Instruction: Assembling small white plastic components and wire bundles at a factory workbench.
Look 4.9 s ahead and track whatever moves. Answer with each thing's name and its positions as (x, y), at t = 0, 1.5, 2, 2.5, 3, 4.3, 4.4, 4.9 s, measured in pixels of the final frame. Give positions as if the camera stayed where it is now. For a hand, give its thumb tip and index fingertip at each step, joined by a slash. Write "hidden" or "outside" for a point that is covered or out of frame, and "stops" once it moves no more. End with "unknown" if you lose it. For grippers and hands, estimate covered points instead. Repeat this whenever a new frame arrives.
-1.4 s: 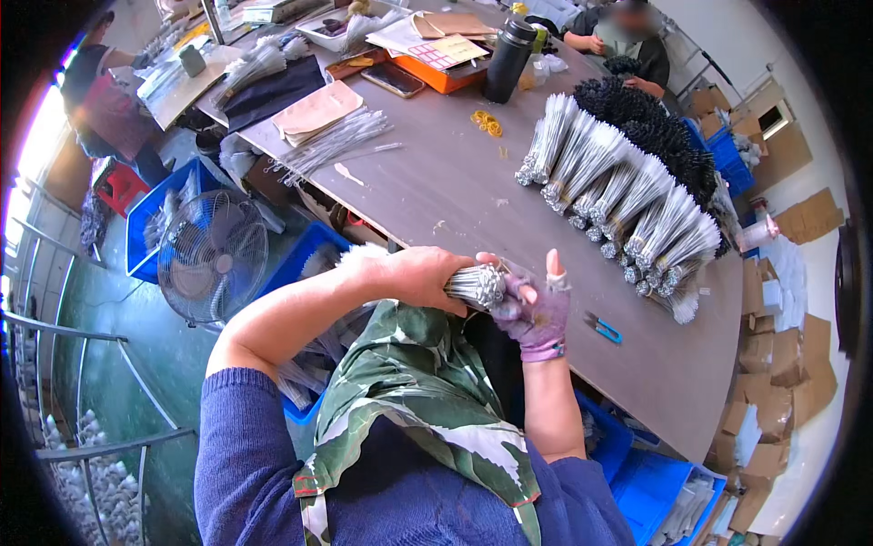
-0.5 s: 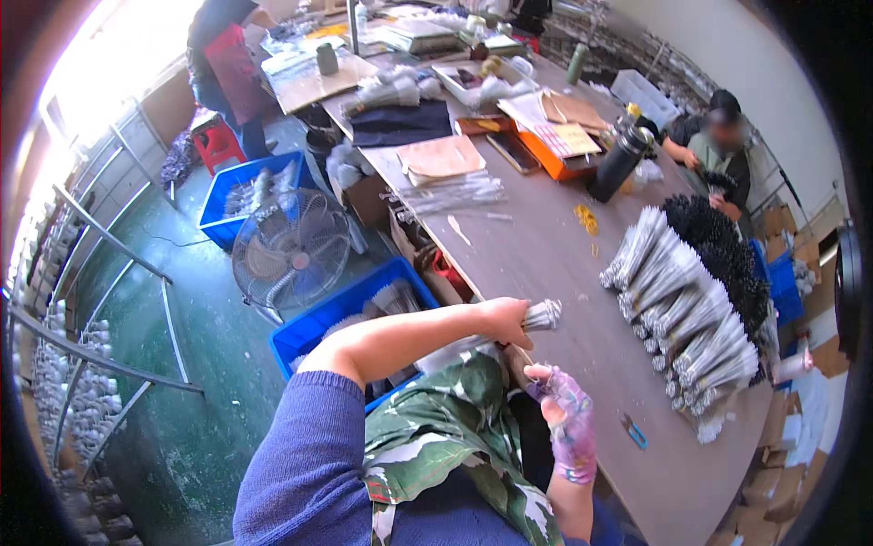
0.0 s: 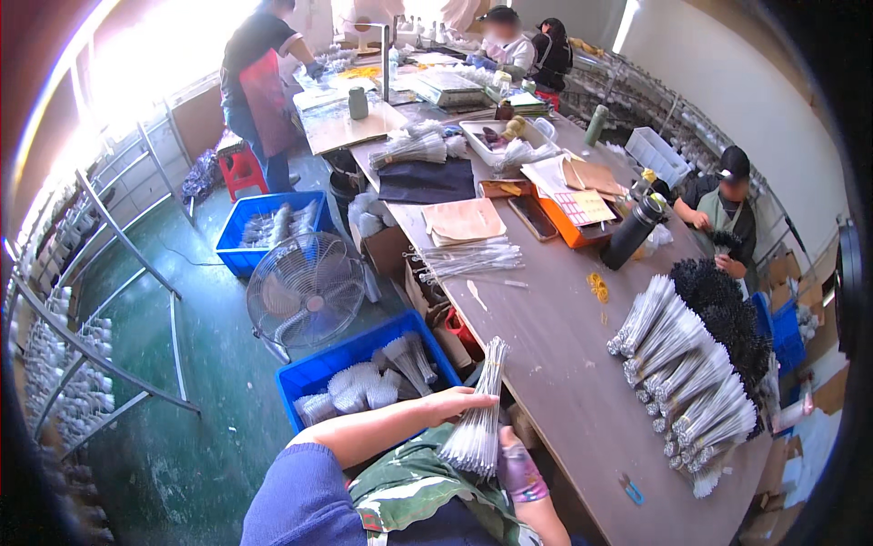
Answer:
blue thread snips: (630, 489) (630, 489) (623, 484) (629, 483) (635, 483) (579, 479) (614, 476) (583, 473)
bundle of white wire brushes: (642, 314) (642, 314) (642, 314) (643, 315) (683, 270) (536, 442) (536, 441) (532, 451)
left hand: (496, 395)/(494, 411) (485, 477)/(489, 466) (567, 420)/(569, 408) (634, 352)/(610, 345) (673, 293)/(666, 301) (533, 470)/(538, 448) (534, 468)/(538, 449) (525, 460)/(531, 457)
right hand: (506, 426)/(479, 423) (609, 491)/(619, 483) (620, 485)/(631, 476) (628, 483)/(631, 476) (634, 479)/(629, 475) (571, 477)/(571, 467) (608, 471)/(601, 466) (575, 470)/(571, 463)

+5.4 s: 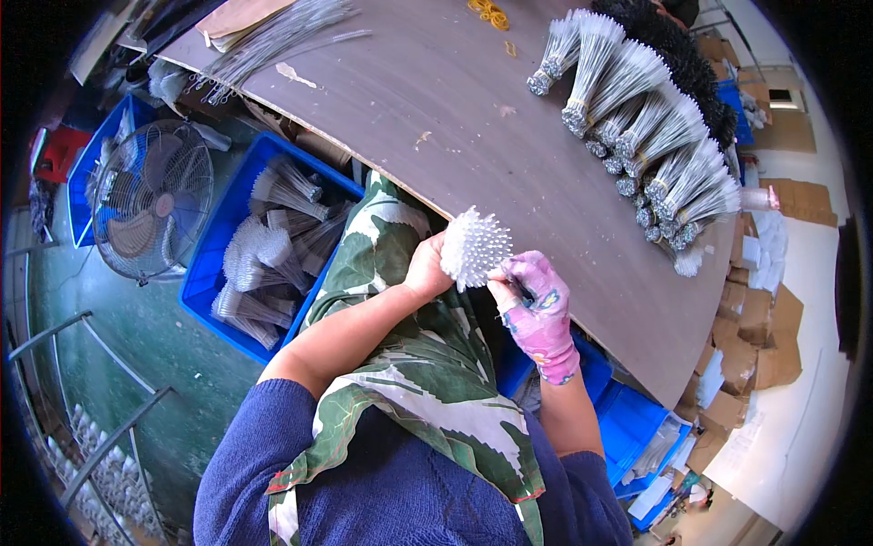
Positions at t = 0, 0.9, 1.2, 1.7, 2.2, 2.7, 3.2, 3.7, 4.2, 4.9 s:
blue thread snips: (517, 284) (486, 229) (498, 235) (577, 261) (581, 294) (600, 251) (556, 290) (697, 269) (597, 240) (586, 234)
bundle of white wire brushes: (472, 251) (466, 255) (475, 259) (510, 277) (509, 309) (498, 310) (498, 307) (492, 302) (485, 291) (478, 285)
single thin wire brush: hidden hidden hidden hidden (544, 301) (547, 188) (536, 177) stops
single thin wire brush: hidden hidden hidden hidden hidden hidden hidden (611, 250) (516, 189) (516, 189)
left hand: (468, 258)/(474, 239) (467, 266)/(466, 234) (479, 280)/(470, 247) (507, 301)/(497, 267) (502, 344)/(476, 306) (493, 344)/(464, 307) (494, 338)/(466, 302) (489, 334)/(461, 300) (480, 329)/(474, 295) (472, 317)/(470, 288)
right hand: (497, 286)/(502, 273) (496, 241)/(490, 216) (512, 254)/(508, 229) (574, 270)/(579, 247) (576, 285)/(574, 292) (591, 236)/(589, 242) (535, 295)/(539, 282) (694, 244)/(685, 240) (585, 230)/(583, 231) (579, 230)/(586, 223)

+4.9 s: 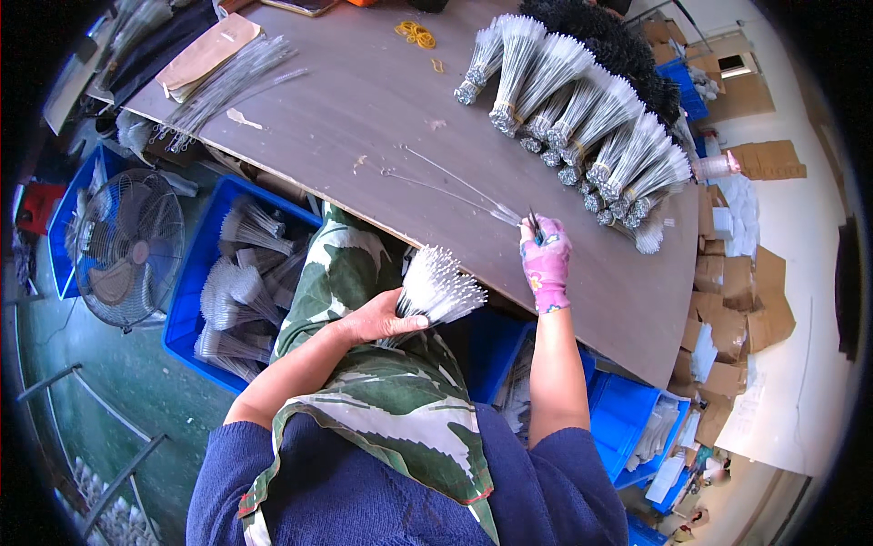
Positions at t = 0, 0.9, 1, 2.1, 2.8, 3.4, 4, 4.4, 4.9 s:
blue thread snips: (533, 228) (521, 239) (525, 241) (531, 226) (471, 305) (516, 225) (514, 265) (521, 270) (521, 271)
single thin wire brush: (453, 195) (464, 202) (466, 203) (457, 181) (451, 176) (454, 172) (402, 256) (404, 268) (405, 254)
left hand: (429, 323)/(427, 298) (455, 201)/(466, 194) (453, 203)/(463, 196) (457, 184)/(458, 175) (437, 321)/(421, 283) (399, 268)/(391, 250) (464, 263)/(463, 253) (465, 278)/(458, 269) (458, 274)/(469, 260)
right hand: (526, 226)/(533, 218) (516, 238)/(522, 229) (518, 237)/(523, 230) (528, 222)/(526, 216) (468, 299)/(471, 284) (508, 224)/(517, 216) (489, 259)/(490, 256) (490, 265)/(487, 268) (500, 268)/(487, 268)

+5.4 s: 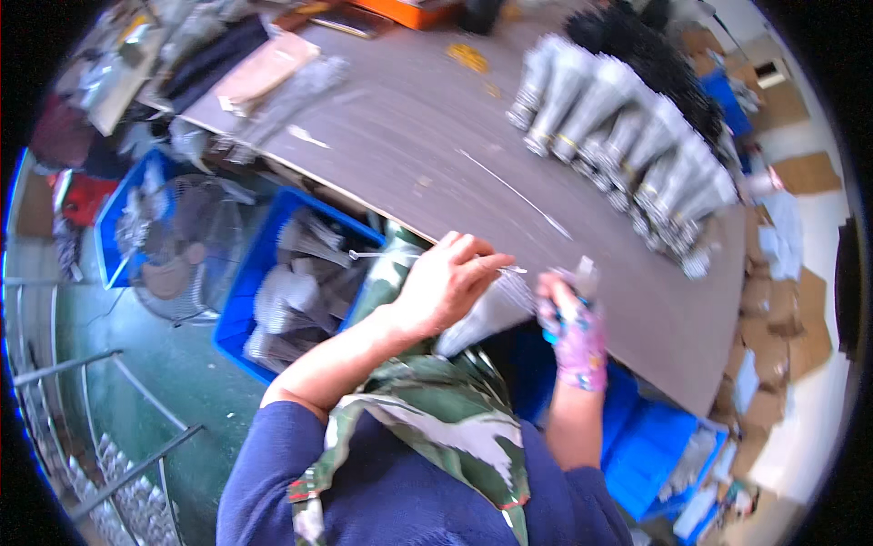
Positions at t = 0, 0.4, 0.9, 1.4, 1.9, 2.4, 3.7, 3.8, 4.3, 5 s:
blue thread snips: (576, 289) (585, 262) (573, 248) (539, 330) (525, 341) (505, 324) (652, 275) (625, 274) (505, 313) (651, 255)
single thin wire brush: (436, 258) (301, 113) hidden hidden hidden hidden hidden hidden hidden hidden
single thin wire brush: hidden hidden hidden hidden hidden hidden (586, 207) (561, 211) (493, 187) (493, 187)
left hand: (490, 271)/(507, 254) (343, 97)/(345, 90) (417, 265)/(410, 258) (504, 344)/(482, 290) (483, 343)/(485, 321) (485, 348)/(490, 324) (494, 346)/(479, 293) (495, 345)/(479, 295) (498, 343)/(475, 296) (495, 337)/(480, 294)
right hand: (557, 280)/(549, 280) (576, 260)/(585, 246) (570, 252)/(575, 234) (526, 325)/(519, 316) (519, 347)/(511, 339) (507, 332)/(500, 305) (652, 253)/(641, 260) (622, 257)/(617, 262) (501, 322)/(499, 296) (650, 225)/(652, 230)

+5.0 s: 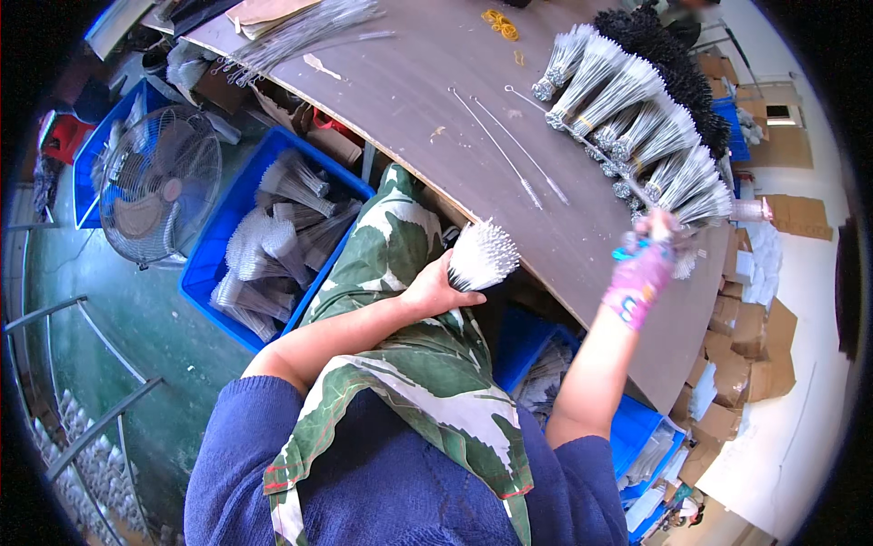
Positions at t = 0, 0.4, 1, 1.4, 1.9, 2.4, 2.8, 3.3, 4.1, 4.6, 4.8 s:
blue thread snips: (652, 239) (601, 235) (520, 209) (554, 199) (552, 250) (531, 263) (608, 257) (601, 240) (493, 296) (503, 282) (506, 288)
bundle of white wire brushes: (479, 259) (478, 257) (468, 257) (476, 258) (473, 274) (468, 285) (469, 287) (467, 284) (452, 275) stops
single thin wire brush: (499, 146) (499, 146) (482, 161) (517, 156) (524, 170) stops
single thin wire brush: (580, 141) (521, 153) (521, 153) (521, 153) (521, 153) (521, 153) (521, 153) (521, 153) hidden hidden hidden
single thin wire brush: hidden hidden hidden hidden hidden (489, 262) (540, 253) (532, 165) hidden hidden hidden
left hand: (481, 299)/(468, 254) (479, 297)/(470, 253) (474, 297)/(462, 250) (476, 299)/(470, 256) (458, 313)/(471, 286) (448, 318)/(467, 297) (446, 321)/(472, 294) (443, 316)/(469, 290) (458, 297)/(464, 275) (452, 296)/(459, 280) (449, 300)/(456, 283)
right hand: (655, 211)/(656, 216) (576, 216)/(584, 214) (520, 216)/(524, 194) (547, 200)/(555, 186) (543, 237)/(532, 239) (508, 261)/(506, 253) (607, 241)/(605, 238) (598, 220)/(597, 219) (459, 311)/(480, 262) (500, 289)/(493, 270) (514, 281)/(499, 295)

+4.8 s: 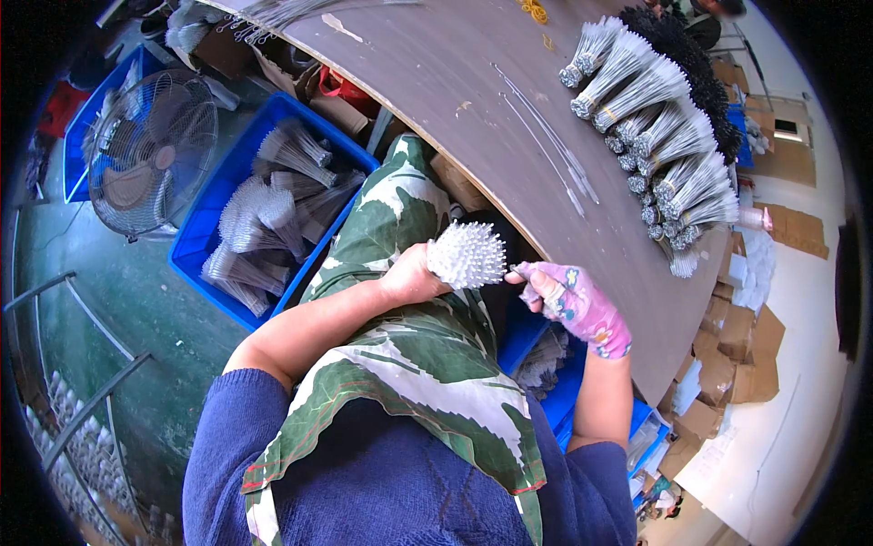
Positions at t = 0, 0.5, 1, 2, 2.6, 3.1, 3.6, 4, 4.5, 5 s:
blue thread snips: (525, 276) hidden hidden (542, 283) (520, 269) (519, 269) (545, 283) (520, 279) (681, 264) (537, 231)
bundle of white wire brushes: (464, 258) (476, 267) (478, 274) (468, 262) (462, 250) (466, 249) (475, 258) (475, 260) (470, 248) (471, 255)
left hand: (458, 281)/(465, 264) (465, 290)/(467, 275) (469, 294)/(472, 275) (461, 286)/(469, 269) (463, 283)/(473, 260) (468, 284)/(476, 262) (472, 292)/(482, 268) (474, 292)/(479, 265) (470, 285)/(478, 253) (468, 291)/(479, 255)
right hand: (536, 270)/(516, 282) (527, 275)/(533, 290) (527, 283)/(532, 295) (545, 275)/(537, 301) (505, 280)/(506, 267) (507, 271)/(514, 256) (529, 275)/(540, 264) (516, 284)/(524, 264) (698, 244)/(683, 247) (524, 229)/(529, 220)

